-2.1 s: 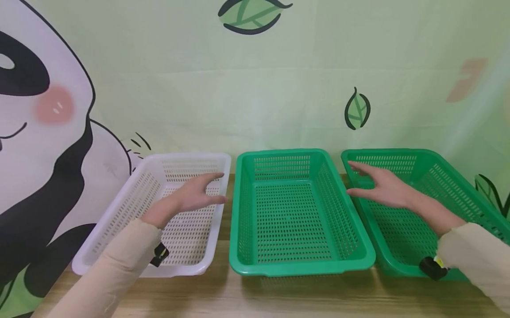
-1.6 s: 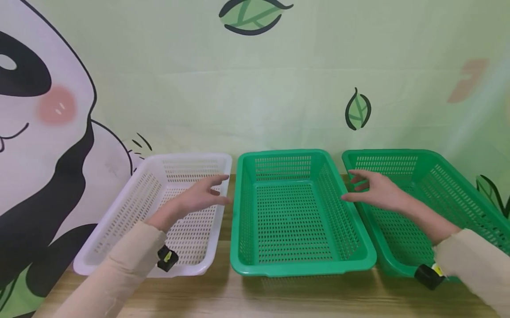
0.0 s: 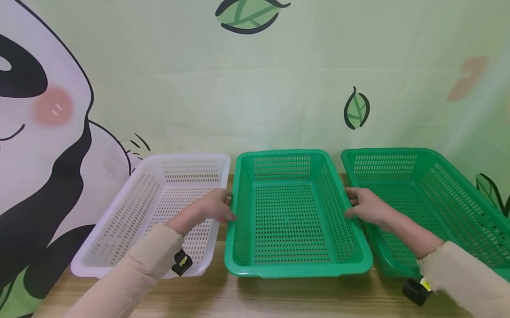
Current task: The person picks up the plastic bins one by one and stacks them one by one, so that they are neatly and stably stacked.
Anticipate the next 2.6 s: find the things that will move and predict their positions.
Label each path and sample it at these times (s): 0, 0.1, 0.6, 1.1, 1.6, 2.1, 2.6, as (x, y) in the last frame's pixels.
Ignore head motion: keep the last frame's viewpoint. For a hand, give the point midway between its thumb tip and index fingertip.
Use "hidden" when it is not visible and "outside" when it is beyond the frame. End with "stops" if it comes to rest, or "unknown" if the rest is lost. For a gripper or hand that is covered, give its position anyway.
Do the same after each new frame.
green plastic basket: (291, 215) (291, 215) (290, 214) (292, 212) (285, 208) (279, 205) (275, 196)
left hand: (236, 205) (236, 205) (234, 203) (233, 202) (225, 193) (217, 186) (212, 179)
right hand: (335, 198) (335, 198) (335, 196) (337, 194) (333, 190) (330, 186) (329, 176)

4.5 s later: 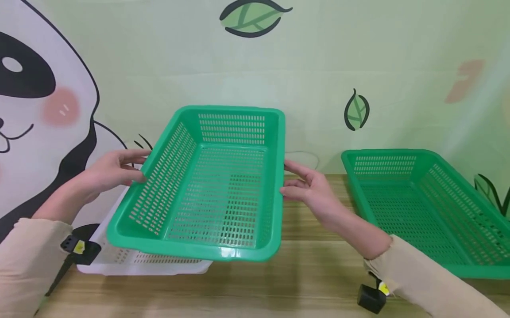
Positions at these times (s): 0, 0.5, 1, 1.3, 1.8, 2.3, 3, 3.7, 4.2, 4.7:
green plastic basket: (212, 185) (193, 183) (179, 184) (172, 179) (158, 178) (154, 188) (165, 204) (185, 205) (188, 205) (188, 208)
left hand: (155, 165) (138, 164) (127, 166) (122, 162) (105, 158) (99, 170) (113, 190) (139, 191) stops
right hand: (276, 173) (258, 173) (244, 173) (239, 168) (228, 170) (221, 176) (223, 187) (242, 190) (241, 192) (242, 195)

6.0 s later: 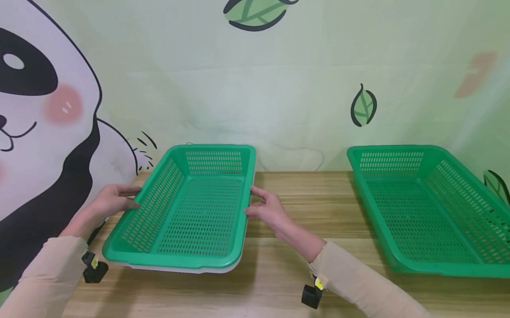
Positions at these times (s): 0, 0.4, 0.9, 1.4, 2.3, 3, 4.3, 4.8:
green plastic basket: (194, 208) (195, 211) (196, 211) (196, 211) (203, 210) (210, 208) (225, 206) (230, 205)
white plastic basket: (179, 270) (179, 270) (182, 270) (182, 270) (191, 267) (201, 265) (218, 263) (224, 263)
right hand: (246, 196) (250, 193) (242, 196) (244, 198) (251, 197) (259, 196) (274, 193) (279, 193)

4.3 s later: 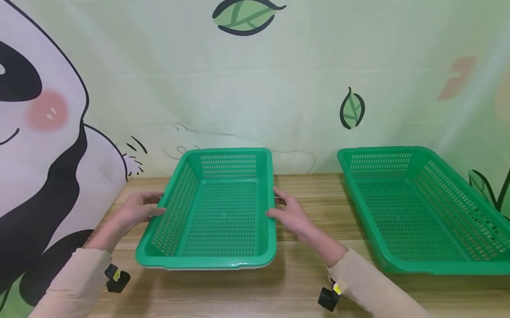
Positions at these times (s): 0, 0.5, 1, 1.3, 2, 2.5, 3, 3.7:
white plastic basket: (208, 269) (214, 268) stops
left hand: (170, 198) (174, 197) (178, 198) (179, 197) (189, 173) (244, 164) (289, 172) (330, 190)
right hand: (266, 196) (271, 196) (275, 196) (275, 196) (284, 193) (312, 181) (344, 169) (406, 173)

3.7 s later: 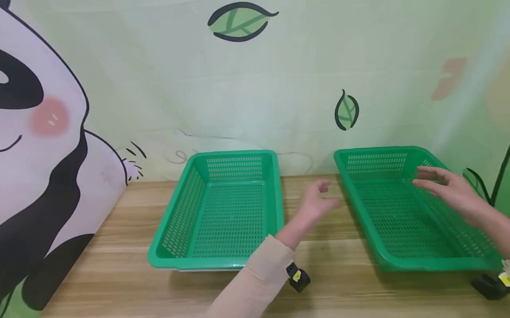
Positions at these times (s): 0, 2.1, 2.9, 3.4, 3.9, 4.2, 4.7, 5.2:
green plastic basket: (414, 210) (414, 209) (401, 198) (384, 194) (365, 191) (357, 187) (342, 180) (321, 174)
left hand: (326, 190) (360, 218) (347, 213) (329, 208) (300, 199) (288, 193) (268, 181) (247, 173)

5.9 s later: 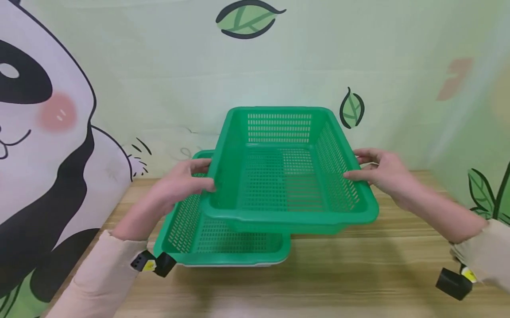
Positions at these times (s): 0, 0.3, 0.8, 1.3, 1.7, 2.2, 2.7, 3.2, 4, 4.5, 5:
green plastic basket: (285, 172) (270, 174) (264, 177) (263, 177) (263, 177) (261, 177) (260, 180) (260, 184) (259, 185) (259, 188) (259, 191)
left hand: (215, 172) (200, 174) (195, 177) (194, 177) (194, 178) (194, 179) (197, 182) (199, 184) (200, 184) (198, 187) (198, 190)
right hand: (338, 161) (327, 162) (325, 166) (323, 166) (323, 167) (322, 167) (319, 172) (316, 178) (316, 180) stops

